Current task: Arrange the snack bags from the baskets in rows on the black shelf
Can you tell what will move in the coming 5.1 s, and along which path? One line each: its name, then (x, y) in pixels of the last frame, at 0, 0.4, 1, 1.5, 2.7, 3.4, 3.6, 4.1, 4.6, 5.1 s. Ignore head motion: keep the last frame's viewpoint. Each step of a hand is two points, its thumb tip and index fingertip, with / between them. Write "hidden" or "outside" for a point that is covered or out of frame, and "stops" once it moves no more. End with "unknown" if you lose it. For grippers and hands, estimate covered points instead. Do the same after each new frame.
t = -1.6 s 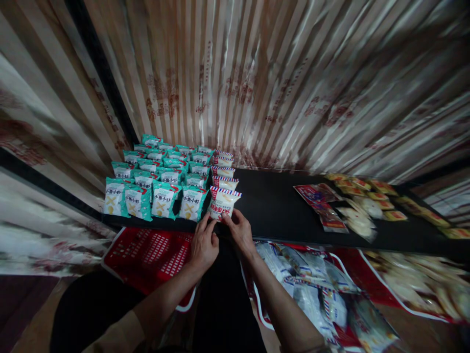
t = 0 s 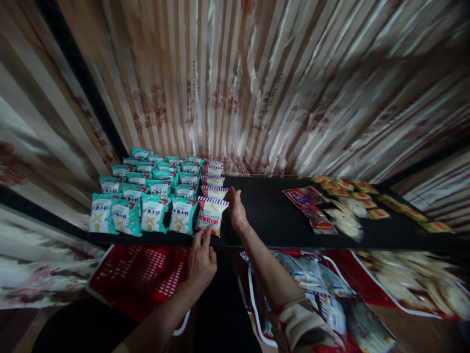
white and red snack bag with striped edges: hidden hidden hidden (302, 281) outside outside outside outside outside (401, 328)
left hand: (208, 249)/(210, 227) (207, 249)/(211, 229) (252, 286)/(261, 279) (287, 328)/(293, 318) outside outside outside outside outside (400, 346)/(369, 322)
right hand: (239, 191)/(229, 187) (242, 196)/(227, 193) (302, 272)/(295, 267) (300, 294)/(292, 279) outside outside outside outside outside outside/(399, 328)

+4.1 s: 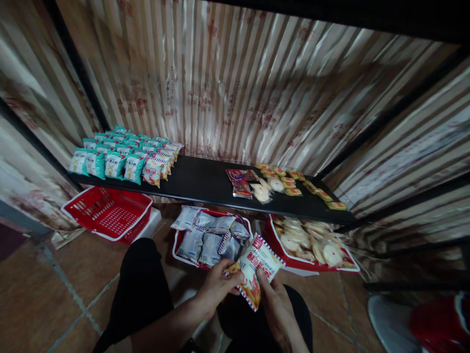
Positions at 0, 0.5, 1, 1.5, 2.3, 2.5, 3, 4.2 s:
white and red snack bag with striped edges: (256, 270) (221, 223) (208, 199) (198, 169) (190, 151) (188, 150) (188, 149) (190, 157)
left hand: (246, 275)/(240, 267) (217, 232)/(217, 229) (206, 208)/(207, 208) (195, 179)/(194, 177) (189, 162)/(190, 158) (188, 161)/(188, 158) (186, 160)/(185, 155) (185, 164)/(183, 160)
right hand: (258, 268)/(253, 260) (228, 237)/(229, 229) (214, 212)/(215, 206) (199, 176)/(202, 178) (192, 159)/(194, 160) (192, 158)/(193, 158) (191, 156)/(193, 155) (203, 151)/(202, 154)

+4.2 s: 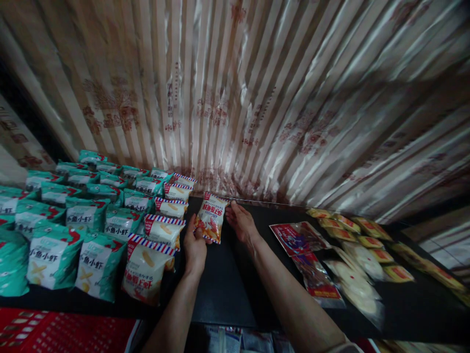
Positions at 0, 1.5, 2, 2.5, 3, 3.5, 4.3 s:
white and red snack bag with striped edges: (211, 218) (202, 200) stops
left hand: (200, 226)/(195, 215) (205, 231)/(208, 220) (239, 327)/(249, 323) outside outside outside outside
right hand: (232, 201)/(229, 205) (216, 209)/(219, 205) outside outside outside outside outside

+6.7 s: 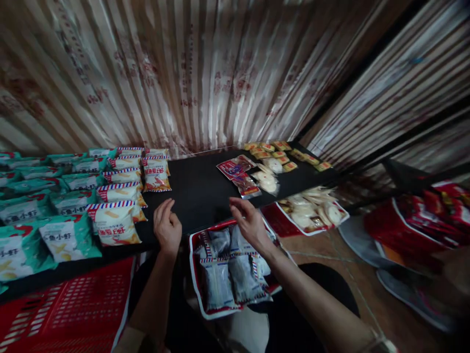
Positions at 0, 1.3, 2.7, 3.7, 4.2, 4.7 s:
white and red snack bag with striped edges: hidden (260, 250) (240, 298) (171, 183) (160, 179) (159, 181)
left hand: (170, 213)/(174, 200) (254, 262)/(255, 247) (227, 264)/(230, 249) (177, 210)/(173, 196) (169, 203)/(163, 189) (167, 204)/(164, 192)
right hand: (227, 206)/(223, 200) (298, 269)/(287, 262) (256, 314)/(238, 290) (172, 194)/(175, 194) (164, 189)/(165, 187) (164, 190)/(167, 175)

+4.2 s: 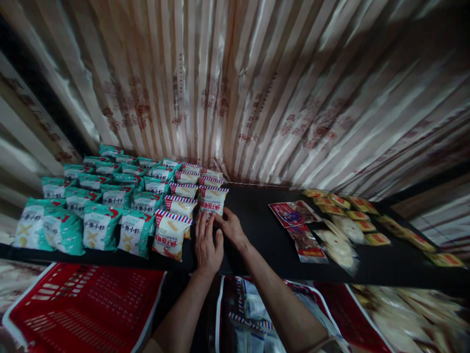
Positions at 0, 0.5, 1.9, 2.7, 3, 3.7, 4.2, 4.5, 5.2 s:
white and red snack bag with striped edges: hidden hidden outside outside outside (287, 324) (242, 281) (231, 257) (212, 224)
left hand: (218, 231)/(214, 214) (215, 230)/(213, 217) outside (270, 331)/(277, 331) outside/(296, 345) (273, 342)/(263, 313) (235, 302)/(229, 279) (219, 276)/(213, 255) (204, 264)/(209, 247)
right hand: (214, 213)/(213, 211) (213, 214)/(217, 199) outside outside outside outside/(278, 339) (255, 321)/(249, 292) (237, 273)/(236, 256) (215, 233)/(220, 218)

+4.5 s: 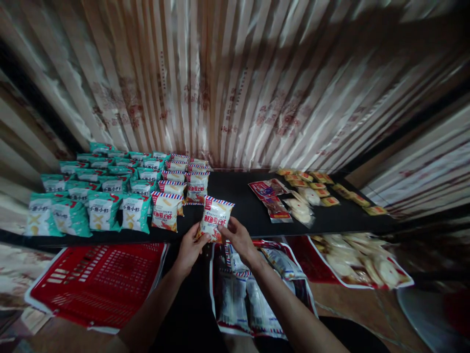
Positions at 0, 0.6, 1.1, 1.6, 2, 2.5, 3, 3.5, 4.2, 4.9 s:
white and red snack bag with striped edges: (215, 219) (201, 200) stops
white and red snack bag with striped edges: (283, 264) (283, 264) (283, 264) (283, 264) (283, 264) (286, 268) (305, 282) (279, 304) (234, 256) (200, 215)
left hand: (208, 234)/(203, 223) (196, 231)/(199, 218) (196, 230)/(198, 215) (201, 245)/(209, 235) (233, 298)/(242, 295) (248, 326)/(256, 323) (260, 308)/(260, 287) (257, 307)/(251, 288) (223, 270)/(218, 258) (199, 252)/(199, 232)
right hand: (219, 227)/(219, 219) (204, 207)/(207, 197) (201, 208)/(207, 196) (252, 241)/(252, 232) (300, 292)/(298, 277) (300, 280)/(293, 268) (324, 286)/(311, 279) (300, 295)/(280, 274) (238, 278)/(232, 262) (202, 227)/(203, 217)

